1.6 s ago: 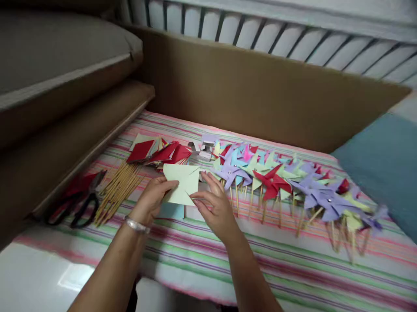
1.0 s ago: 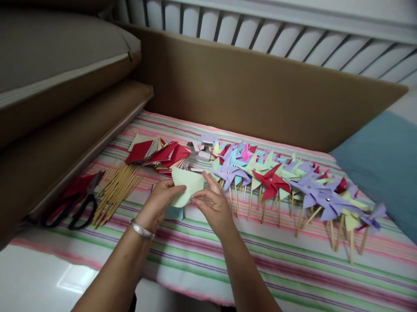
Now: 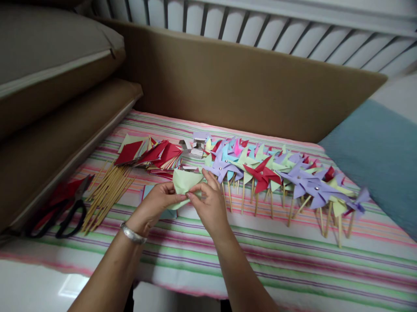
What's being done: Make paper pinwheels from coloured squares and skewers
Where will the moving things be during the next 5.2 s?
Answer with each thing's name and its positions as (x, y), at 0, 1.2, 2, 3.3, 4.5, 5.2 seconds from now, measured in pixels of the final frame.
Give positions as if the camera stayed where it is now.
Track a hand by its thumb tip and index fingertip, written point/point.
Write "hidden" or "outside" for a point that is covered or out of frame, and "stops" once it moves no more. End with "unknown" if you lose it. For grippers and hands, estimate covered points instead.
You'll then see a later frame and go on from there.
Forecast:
light green paper pinwheel: (186, 185) (184, 185) (196, 205) (195, 205) (197, 192) (194, 190)
left hand: (190, 197)/(190, 190) (188, 193)/(187, 187) (193, 209)/(194, 209) (195, 212)/(196, 202) (194, 194)/(196, 190) (194, 191)/(196, 188)
right hand: (190, 193)/(190, 192) (193, 189)/(192, 192) (197, 204)/(192, 182) (194, 208)/(190, 183) (201, 188)/(203, 171) (196, 189)/(199, 172)

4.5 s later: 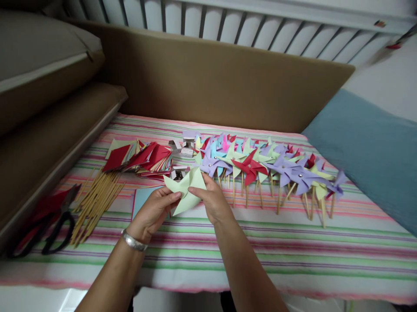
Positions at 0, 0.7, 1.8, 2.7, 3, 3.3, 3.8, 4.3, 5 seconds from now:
light green paper pinwheel: (186, 191) (184, 189) (185, 188) (185, 187) (185, 188) (184, 188) (184, 186) (181, 189) (160, 185)
left hand: (183, 194)/(185, 189) (183, 190)/(185, 188) (182, 189)/(169, 167) (181, 189)/(180, 190) (182, 190)/(179, 190) (181, 189)/(178, 190) (185, 188)/(173, 170) (181, 190)/(182, 186) (160, 183)/(161, 180)
right hand: (189, 186)/(191, 170) (185, 188)/(188, 171) (189, 187)/(191, 170) (183, 189)/(185, 173) (183, 190)/(185, 174) (183, 189)/(184, 175) (186, 186)/(188, 170) (183, 188)/(185, 174) (180, 193)/(171, 187)

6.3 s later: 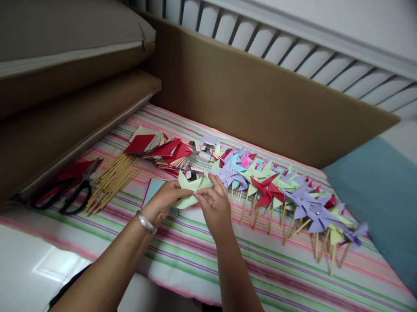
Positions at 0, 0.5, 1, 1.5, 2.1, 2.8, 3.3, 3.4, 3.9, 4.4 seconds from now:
light green paper pinwheel: (192, 190) (194, 191) (199, 207) (205, 204) (205, 190) (180, 180) (195, 187) (196, 188) stops
left hand: (198, 192)/(197, 190) (197, 195)/(198, 191) (198, 211)/(203, 210) (205, 208)/(207, 194) (208, 192)/(208, 187) (183, 178)/(184, 174) (197, 189)/(198, 185) (199, 191)/(200, 186) (199, 192)/(200, 188) (200, 194)/(201, 191)
right hand: (198, 194)/(196, 195) (198, 195)/(198, 196) (205, 207)/(202, 184) (208, 206)/(206, 183) (209, 190)/(216, 177) (200, 198)/(191, 193) (199, 194)/(196, 195) (200, 193)/(198, 194) stops

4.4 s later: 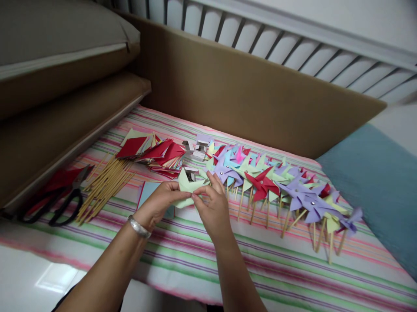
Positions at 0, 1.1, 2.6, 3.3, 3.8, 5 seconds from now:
light green paper pinwheel: (191, 188) (194, 188) (100, 162) (110, 165) (120, 165) hidden
left hand: (193, 194)/(195, 191) (197, 192)/(198, 187) (101, 165)/(99, 164) (110, 167)/(115, 162) (123, 170)/(119, 169) unknown
right hand: (195, 194)/(194, 195) (193, 195)/(192, 189) (184, 177)/(188, 178) (182, 175)/(188, 177) (188, 194)/(190, 200) (202, 190)/(200, 188)

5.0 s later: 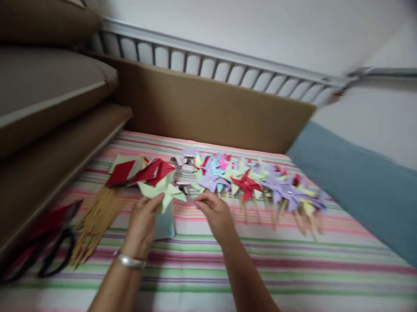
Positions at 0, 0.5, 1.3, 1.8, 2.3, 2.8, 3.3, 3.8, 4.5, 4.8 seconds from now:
light green paper pinwheel: hidden (182, 192) (184, 195) (184, 196) (185, 196) (187, 198) (188, 200) stops

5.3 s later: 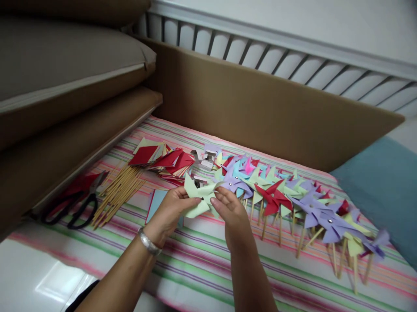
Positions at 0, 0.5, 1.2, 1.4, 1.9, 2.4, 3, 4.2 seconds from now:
light green paper pinwheel: (202, 198) (204, 202) (221, 213) (232, 210) (254, 220) (245, 238) (202, 240) (220, 212)
wooden skewer: hidden hidden hidden hidden hidden (205, 216) (191, 193) (198, 191)
left hand: (205, 199)/(205, 191) (209, 206)/(207, 197) (146, 188)/(148, 187) (146, 186)/(146, 187) (158, 184)/(156, 187) (212, 201)/(210, 195) (191, 184)/(186, 180) (196, 191)/(193, 187)
right hand: (213, 197)/(215, 188) (205, 204)/(205, 194) (224, 211)/(222, 201) (238, 214)/(236, 200) (260, 224)/(258, 210) (249, 237)/(246, 229) (199, 242)/(199, 236) (219, 213)/(220, 209)

